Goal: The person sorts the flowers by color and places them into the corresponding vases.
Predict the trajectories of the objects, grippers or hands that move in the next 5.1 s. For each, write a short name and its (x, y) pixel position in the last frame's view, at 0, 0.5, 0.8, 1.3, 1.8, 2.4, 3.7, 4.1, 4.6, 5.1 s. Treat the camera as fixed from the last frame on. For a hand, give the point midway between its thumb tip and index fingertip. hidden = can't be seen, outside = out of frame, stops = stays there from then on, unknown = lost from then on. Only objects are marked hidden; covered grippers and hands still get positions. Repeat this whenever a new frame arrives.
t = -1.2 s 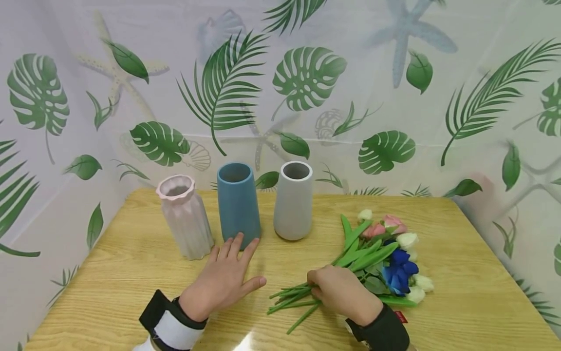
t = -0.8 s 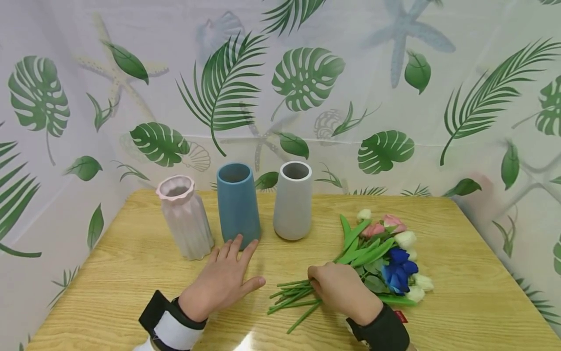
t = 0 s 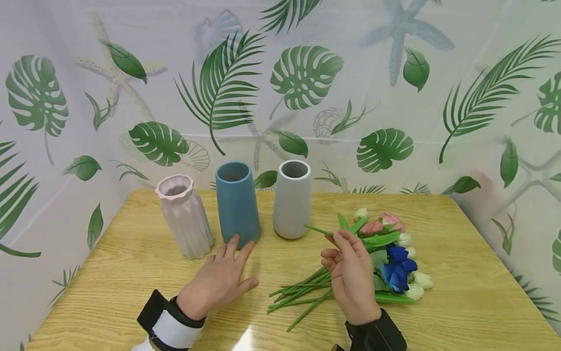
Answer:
white tulip: (368, 242) (364, 243) (359, 241) (354, 242) (357, 240) (390, 247) (334, 217) (321, 176) (309, 148) (292, 162)
left hand: (267, 253) (267, 256) (267, 257) (266, 260) (267, 261) (283, 242) (283, 241) (287, 217) (293, 205) (294, 205)
right hand: (341, 227) (343, 231) (336, 229) (337, 229) (335, 227) (344, 221) (311, 178) (311, 180) (306, 171) (305, 168)

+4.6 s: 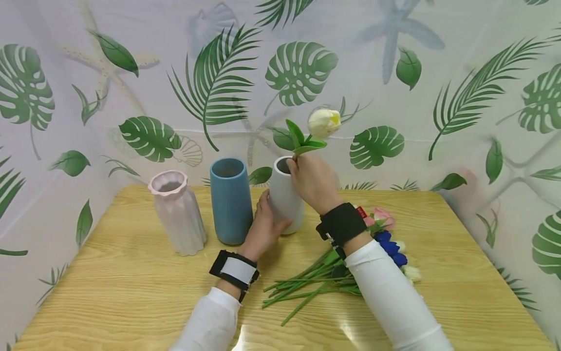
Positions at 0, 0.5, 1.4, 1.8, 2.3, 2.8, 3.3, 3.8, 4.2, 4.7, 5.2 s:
white tulip: (304, 144) (288, 159) stops
pink tulip: (364, 226) (364, 226) (364, 226) (364, 226) (364, 226) (364, 226) (364, 226) (364, 226) (364, 226) (347, 242) (345, 235)
blue rose: (384, 269) (384, 269) (384, 269) (384, 269) (384, 269) (384, 269) (386, 295) (385, 297) (385, 297) (387, 300) (390, 313)
left hand: (288, 201) (288, 202) (285, 203) (285, 212) (282, 219) (282, 223) (282, 224) (281, 225) (280, 225) (279, 225) (275, 220)
right hand: (300, 168) (300, 165) (307, 204) (306, 215) (310, 252) (310, 266) (308, 273) (305, 272) (308, 276) (301, 265) (296, 248)

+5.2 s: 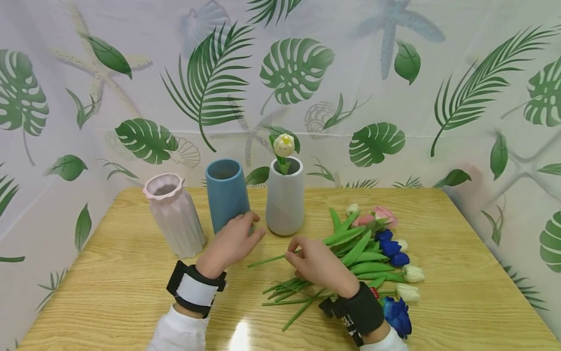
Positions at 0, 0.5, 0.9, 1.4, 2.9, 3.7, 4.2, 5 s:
pink tulip: (335, 240) (329, 234) (326, 237) (319, 236) (316, 234) (335, 244) (305, 270) (255, 218)
left hand: (273, 221) (272, 215) (272, 211) (272, 219) (271, 224) (255, 233) (238, 229) (181, 223)
right hand: (294, 249) (301, 229) (305, 231) (302, 230) (296, 229) (299, 224) (276, 230) (220, 200)

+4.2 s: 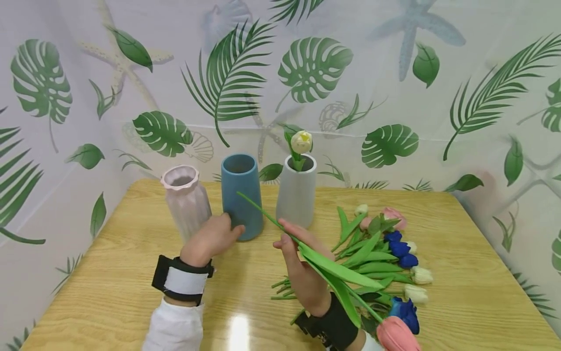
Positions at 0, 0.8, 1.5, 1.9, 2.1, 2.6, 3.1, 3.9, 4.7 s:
pink tulip: (324, 265) (272, 213) (202, 173) (186, 165) stops
white tulip: (346, 231) (346, 231) (346, 231) (346, 231) (346, 231) (346, 231) (346, 231) (347, 232) (335, 227)
left hand: (250, 224) (195, 216) (203, 204) (202, 204) (202, 204) (206, 215) (209, 227) (211, 230) (214, 239)
right hand: (291, 226) (237, 194) (208, 179) (210, 192) (214, 202) (223, 227) (261, 242) (323, 251) (305, 234)

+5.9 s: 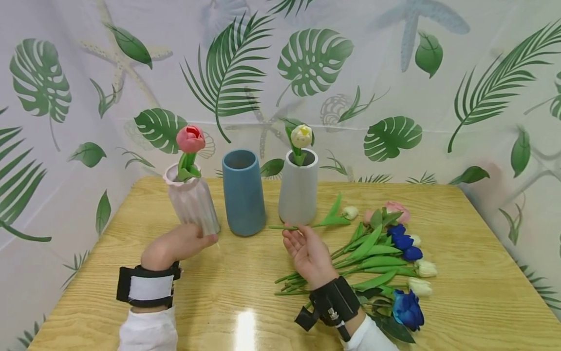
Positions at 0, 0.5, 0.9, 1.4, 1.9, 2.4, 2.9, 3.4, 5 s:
white tulip: (324, 223) (320, 224) (323, 223) (322, 218) (351, 217) (359, 237) (364, 223) (333, 164) (292, 161)
left hand: (224, 239) (254, 238) (285, 223) (298, 198) (298, 198) (297, 198) (296, 199) (296, 199) (303, 243)
right hand: (304, 218) (300, 219) (307, 217) (313, 209) (320, 201) (332, 193) (336, 181) (313, 152) (323, 197)

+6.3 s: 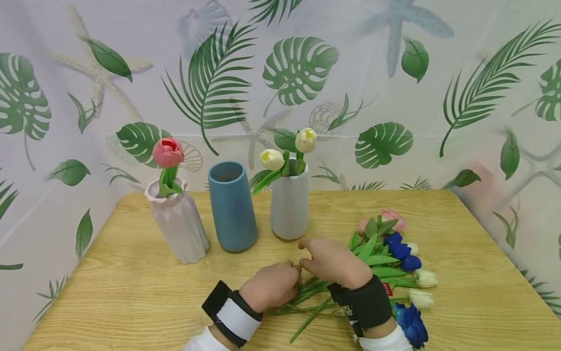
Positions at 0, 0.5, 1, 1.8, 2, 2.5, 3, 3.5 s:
pink rose: (374, 228) (369, 231) (353, 231) (322, 214) (321, 214) (317, 218) (312, 224) (319, 240)
left hand: (303, 277) (305, 273) (296, 243) (277, 225) (263, 221) (235, 227) (184, 231) (188, 206)
right hand: (305, 249) (303, 248) (305, 239) (298, 222) (300, 221) (297, 219) (292, 215) (273, 215)

